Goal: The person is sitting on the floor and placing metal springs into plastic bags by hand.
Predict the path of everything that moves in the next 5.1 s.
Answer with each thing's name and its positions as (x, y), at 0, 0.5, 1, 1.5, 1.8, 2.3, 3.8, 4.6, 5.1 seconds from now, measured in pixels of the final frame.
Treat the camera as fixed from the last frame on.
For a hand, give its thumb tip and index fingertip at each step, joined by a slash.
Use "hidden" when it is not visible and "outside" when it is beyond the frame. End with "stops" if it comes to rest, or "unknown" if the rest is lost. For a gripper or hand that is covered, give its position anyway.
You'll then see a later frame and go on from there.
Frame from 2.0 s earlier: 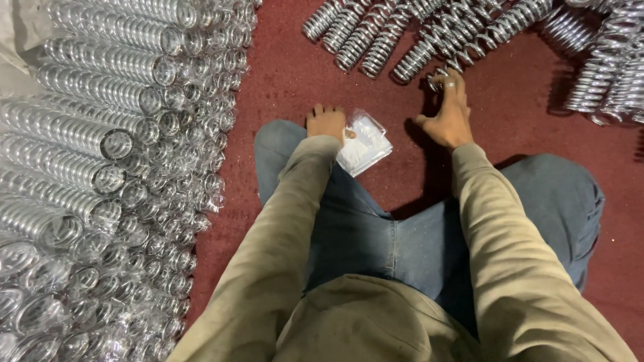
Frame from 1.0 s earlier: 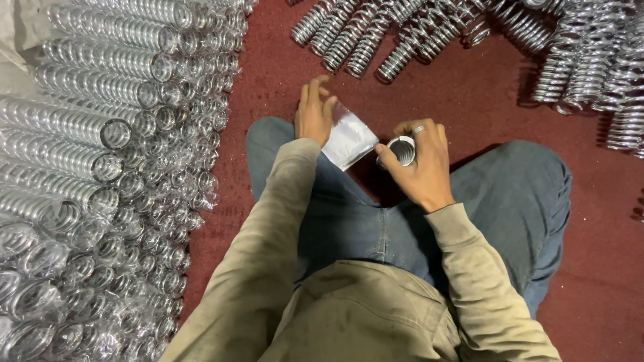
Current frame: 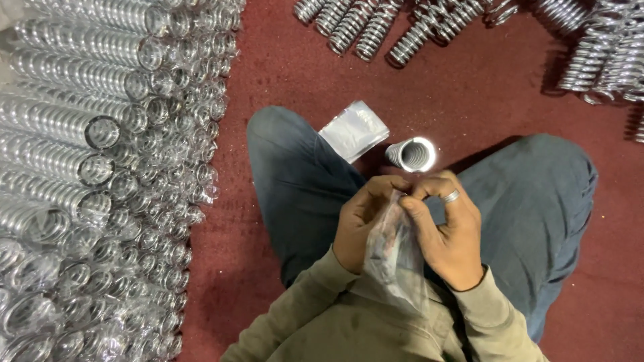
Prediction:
chrome coil spring: (412, 154) (412, 154) (412, 154) (404, 139) (404, 152) (397, 114) (176, 43) hidden hidden
clear plastic bag: (394, 251) (382, 219) (418, 142) (392, 143) (386, 153) (387, 99) (182, 50) hidden hidden
chrome coil spring: (412, 42) (412, 42) (412, 42) (412, 42) (412, 42) (412, 42) (412, 42) (406, 33) (393, 125)
left hand: (394, 206)/(395, 197) (382, 162)/(388, 171) (399, 113)/(402, 120) (379, 143)/(377, 145) (388, 144)/(374, 144) (401, 151)/(375, 130) (218, 48)/(208, 27) (315, 121)/(308, 120) (333, 125)/(323, 117)
right hand: (409, 196)/(419, 195) (416, 185)/(416, 184) (431, 115)/(423, 123) (401, 132)/(402, 140) (407, 145)/(406, 142) (387, 177)/(399, 142) (415, 203)/(414, 179) (391, 40)/(408, 47) (395, 162)/(425, 140)

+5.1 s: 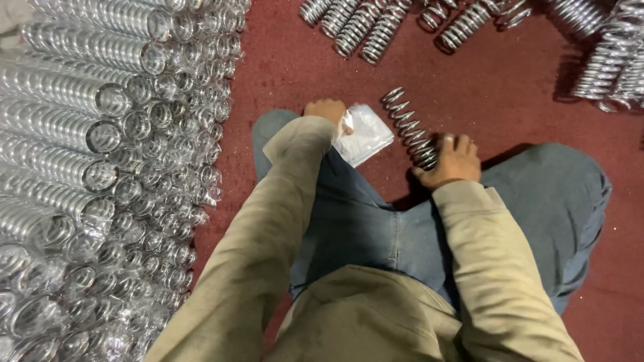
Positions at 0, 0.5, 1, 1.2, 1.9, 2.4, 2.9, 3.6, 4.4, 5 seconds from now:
chrome coil spring: (411, 129) (448, 125) (448, 142) (439, 145) (439, 145) (439, 145) (439, 145) (423, 137) (399, 130) (419, 179)
clear plastic bag: hidden (348, 105) (361, 79) (413, 117) (397, 288) (375, 236) (436, 144) (414, 142) (399, 125) (428, 177)
left hand: (348, 127)/(338, 118) (331, 108)/(330, 101) (321, 73)/(338, 47) (393, 92)/(396, 76) (430, 219)/(434, 199) (398, 165)/(406, 179) (413, 112)/(417, 117) (396, 143)/(394, 133) (411, 166)/(390, 134) (442, 165)/(444, 160)
right hand: (412, 166)/(443, 144) (419, 147)/(435, 128) (413, 154)/(462, 111) (423, 138)/(464, 91) (446, 201)/(445, 202) (425, 187)/(423, 191) (446, 118)/(439, 129) (428, 141)/(429, 140) (399, 182)/(410, 145) (422, 173)/(435, 173)

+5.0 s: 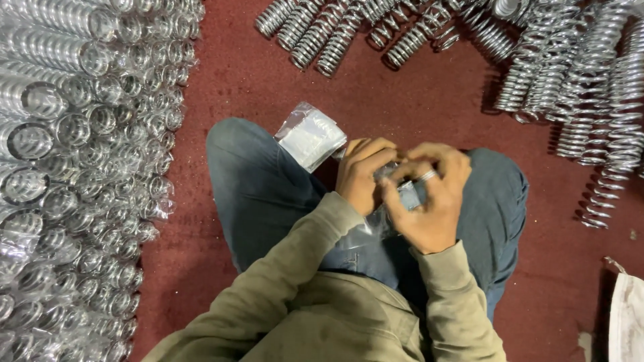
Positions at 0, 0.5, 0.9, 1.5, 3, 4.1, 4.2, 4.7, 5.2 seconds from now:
chrome coil spring: (387, 179) (373, 175) (148, 47) hidden hidden hidden hidden hidden hidden
clear plastic bag: (390, 181) (375, 177) (163, 48) hidden hidden hidden hidden hidden hidden
clear plastic bag: (364, 231) (364, 231) (362, 230) (345, 227) (248, 208) (295, 231) (310, 227) (348, 261) (365, 194)
chrome coil spring: (517, 82) (517, 82) (517, 82) (517, 82) (456, 99) (349, 155) stops
left hand: (401, 170)/(403, 165) (395, 187)/(396, 160) (200, 70)/(203, 49) (162, 107)/(124, 66) (232, 176)/(222, 174) (281, 209)/(295, 196) (282, 226)/(309, 214) (355, 218)/(362, 225) (356, 139)/(358, 144)
right hand: (386, 176)/(397, 176) (390, 176)/(391, 135) (385, 189)/(391, 174) (381, 193)/(384, 177) (461, 111)/(461, 109) (352, 191)/(360, 174) (370, 179)/(364, 185) (374, 196)/(374, 205) (389, 143)/(390, 143)

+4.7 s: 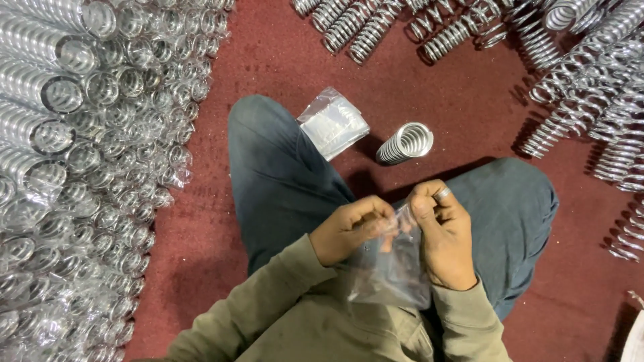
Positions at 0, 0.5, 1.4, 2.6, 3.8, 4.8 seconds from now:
clear plastic bag: (390, 259) (418, 193) (392, 150) (388, 195) outside hidden
chrome coil spring: (406, 144) (406, 144) (401, 145) (390, 199) outside hidden
left hand: (388, 216)/(392, 223) (399, 134)/(398, 140) (377, 168)/(377, 140) (427, 205)/(429, 201) (148, 8)/outside (318, 88)/(304, 72)
right hand: (410, 196)/(409, 205) (432, 143)/(433, 143) (403, 157)/(411, 144) (419, 199)/(433, 174) (533, 132)/(533, 143) (384, 156)/(402, 132)

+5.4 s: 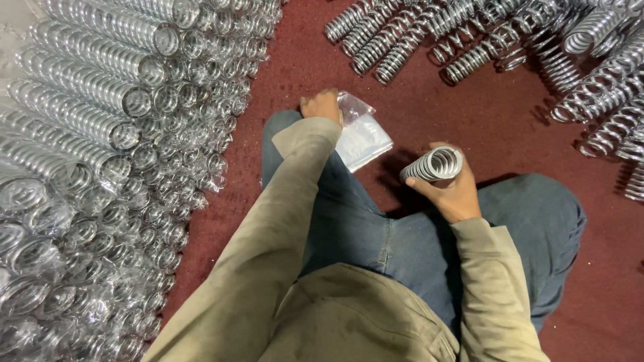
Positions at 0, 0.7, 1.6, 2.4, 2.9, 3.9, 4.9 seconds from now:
chrome coil spring: (433, 166) (427, 175) (427, 175) (431, 175) (426, 145) (402, 194) hidden
clear plastic bag: (353, 107) (379, 278) (375, 235) (429, 165) (431, 131) (401, 192) hidden
clear plastic bag: hidden hidden (392, 271) (392, 271) (392, 271) (392, 271) (366, 249)
left hand: (331, 104)/(335, 102) (381, 205)/(397, 238) (417, 175)/(416, 182) (399, 170)/(397, 169) (418, 186)/(395, 151) (417, 216)/(416, 180) unknown
right hand: (407, 183)/(433, 147) (462, 202)/(456, 207) (448, 188)/(449, 191) (432, 176)/(438, 175) (409, 205)/(425, 175) (417, 212)/(438, 186) (383, 246)/(382, 238)

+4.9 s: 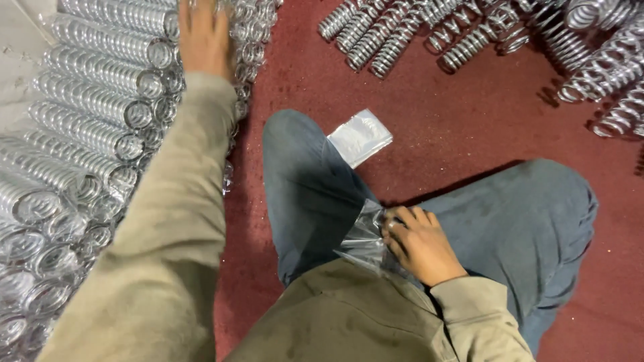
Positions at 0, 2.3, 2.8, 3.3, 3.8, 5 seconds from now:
clear plastic bag: (370, 239) (345, 79) (348, 77) (349, 72) (375, 109) (415, 230)
chrome coil spring: hidden hidden outside (475, 26) (429, 72) (429, 72)
right hand: (388, 236)/(387, 228) (574, 217)/(580, 219) outside (461, 38)/(498, 24) (392, 100)/(436, 40) (458, 125)/(464, 143)

